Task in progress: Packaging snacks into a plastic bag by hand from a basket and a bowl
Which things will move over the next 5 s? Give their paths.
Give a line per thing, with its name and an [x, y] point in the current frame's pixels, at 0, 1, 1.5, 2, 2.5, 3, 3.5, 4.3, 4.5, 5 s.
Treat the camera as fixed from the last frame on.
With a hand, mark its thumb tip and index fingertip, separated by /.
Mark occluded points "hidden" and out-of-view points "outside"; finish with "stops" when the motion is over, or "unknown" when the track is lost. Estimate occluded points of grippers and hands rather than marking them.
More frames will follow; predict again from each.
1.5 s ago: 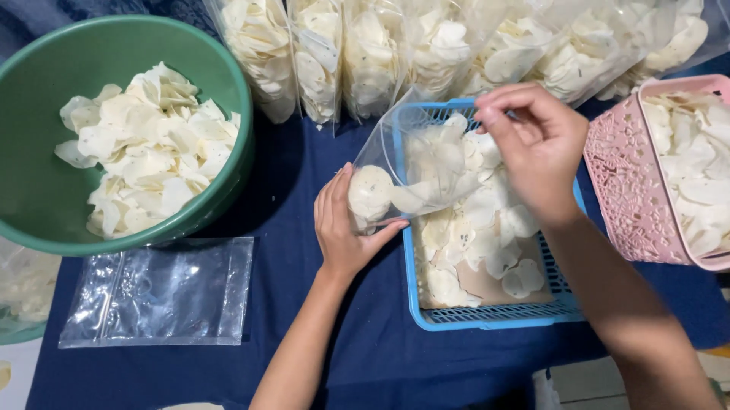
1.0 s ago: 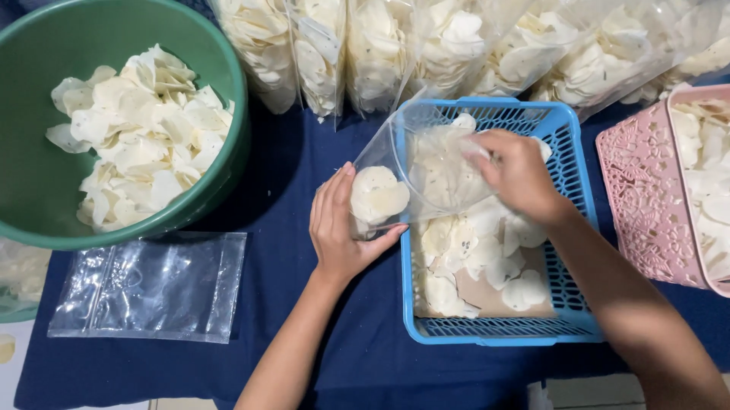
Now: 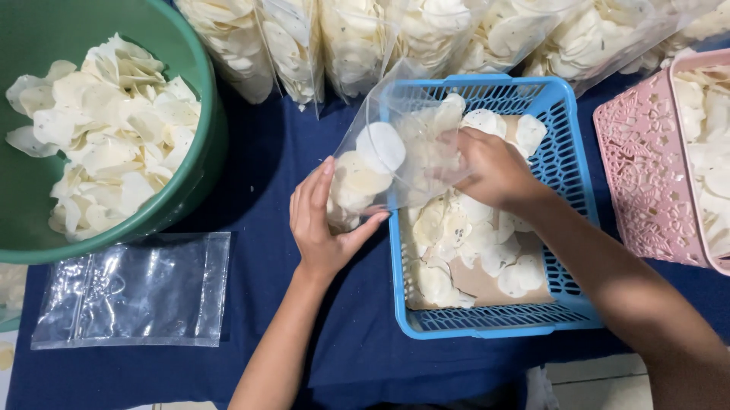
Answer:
left hand: [388, 208]/[329, 162] [395, 217]/[345, 161] [390, 210]/[335, 156] [395, 219]/[342, 157] [397, 217]/[345, 159] stops
right hand: [436, 170]/[444, 144] [493, 99]/[480, 86] [457, 129]/[447, 106] [490, 94]/[497, 73] [493, 99]/[474, 94] [477, 136]/[458, 135] [507, 97]/[526, 93] [479, 201]/[471, 189] [464, 184]/[473, 190] [508, 98]/[521, 70]

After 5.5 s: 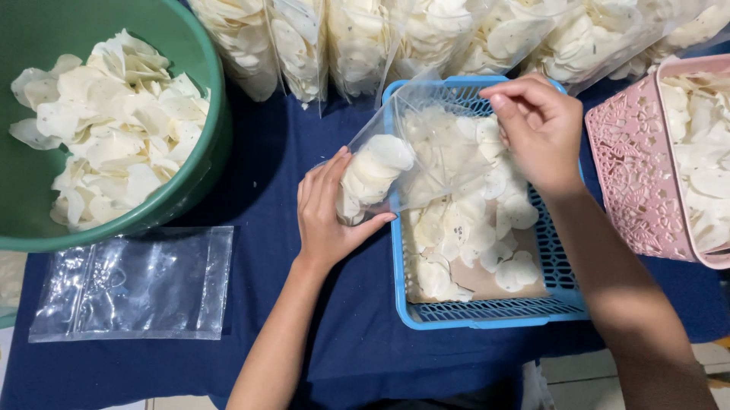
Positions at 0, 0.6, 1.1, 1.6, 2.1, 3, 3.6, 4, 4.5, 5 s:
right hand: [488, 102]/[480, 96] [471, 137]/[466, 128] [477, 120]/[454, 135] [464, 187]/[481, 187] [464, 220]/[463, 201] [478, 116]/[464, 113] [434, 178]/[434, 167] [505, 95]/[523, 73] [469, 136]/[464, 139] [450, 191]/[448, 185]

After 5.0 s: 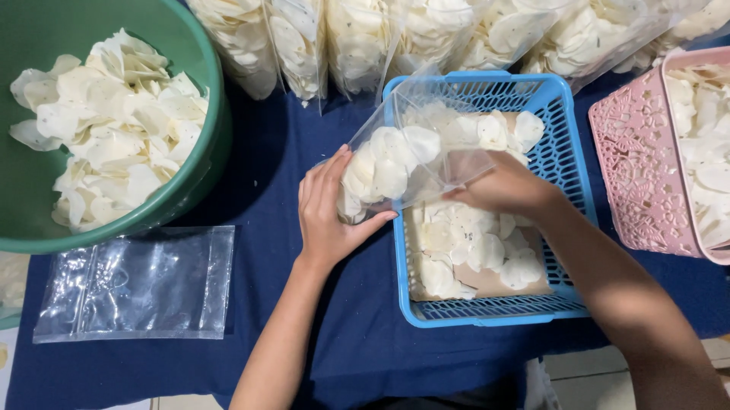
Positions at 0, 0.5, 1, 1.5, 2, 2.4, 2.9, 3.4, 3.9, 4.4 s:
right hand: [452, 187]/[450, 182] [482, 120]/[474, 104] [447, 182]/[450, 172] [474, 155]/[453, 127] [481, 118]/[460, 125] [454, 203]/[465, 195] [435, 200]/[466, 194] [491, 113]/[485, 114] [470, 169]/[464, 158] [467, 127]/[471, 114]

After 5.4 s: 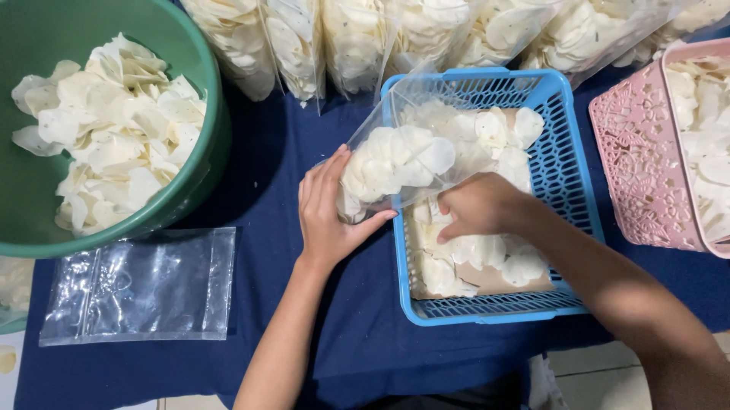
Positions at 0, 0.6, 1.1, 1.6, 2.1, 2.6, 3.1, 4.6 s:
clear plastic bag of chips: [404, 150] [402, 150] [402, 151] [399, 155] [338, 160] [343, 158] [346, 155] [318, 78]
left hand: [400, 207]/[349, 150] [400, 208]/[349, 150] [400, 207]/[348, 150] [399, 207]/[348, 154] [379, 193]/[288, 158] [368, 213]/[291, 149] [360, 189]/[314, 163] [363, 129]/[280, 105]
right hand: [439, 230]/[452, 216] [440, 237]/[429, 225] [450, 172]/[450, 166] [484, 104]/[461, 106] [410, 186]/[386, 142] [381, 220]/[377, 125] [346, 200]/[356, 151] [379, 153]/[359, 115]

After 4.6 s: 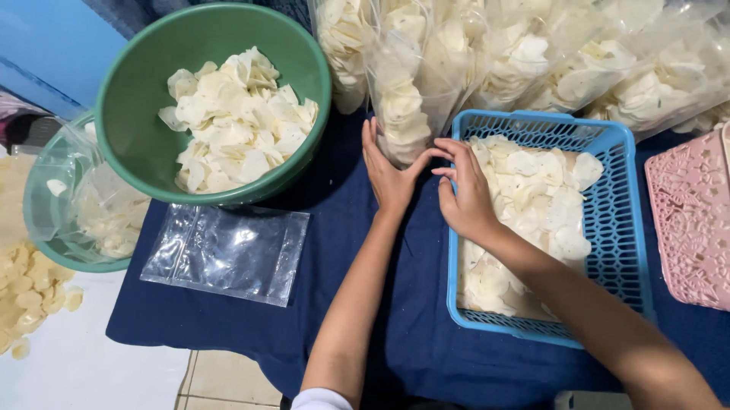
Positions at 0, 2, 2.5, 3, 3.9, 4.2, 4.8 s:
large handful of white chips: hidden [223, 80] [582, 110] [598, 218] [598, 218] [598, 218] hidden
large handful of white chips: hidden hidden hidden hidden hidden [427, 94] [461, 76]
left hand: [433, 153]/[367, 122] [261, 120]/[179, 36] [572, 153]/[527, 2] [558, 265]/[547, 184] [511, 282]/[484, 186] [375, 50]/[347, 65] [447, 48]/[412, 71]
right hand: [447, 175]/[438, 140] [207, 70]/[223, 61] [560, 79]/[568, 39] [627, 214]/[639, 181] [615, 253]/[627, 238] [499, 68]/[483, 81] [475, 31]/[461, 67]

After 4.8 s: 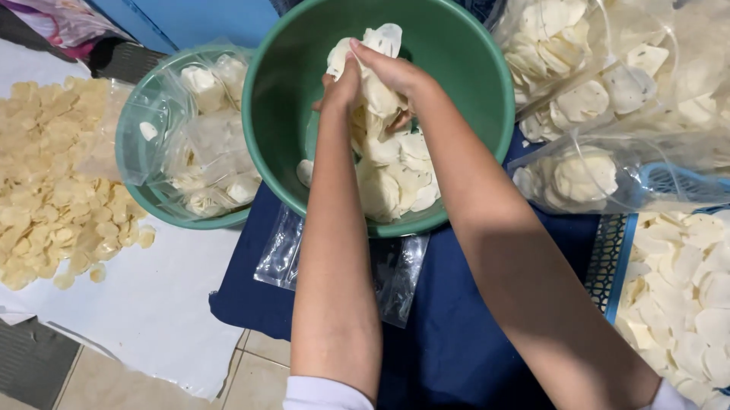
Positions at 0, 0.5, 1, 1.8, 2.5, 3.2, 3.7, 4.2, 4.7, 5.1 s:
clear plastic bag of chips: [593, 174] [593, 174] [593, 174] [593, 174] [396, 148] [428, 173] [430, 174] [420, 173] [429, 175] [429, 173]
large handful of white chips: [371, 80] [377, 48] [599, 69] [518, 195] hidden hidden hidden hidden hidden hidden
left hand: [351, 54]/[330, 79] [355, 1]/outside [559, 37]/outside [432, 123]/[326, 102] [429, 182]/[355, 129] [452, 218]/[386, 167] [449, 217]/[389, 169] [445, 218]/[380, 175] [449, 214]/[390, 170] [449, 216]/[388, 166]
right hand: [357, 41]/[368, 70] [376, 2]/[373, 34] unknown

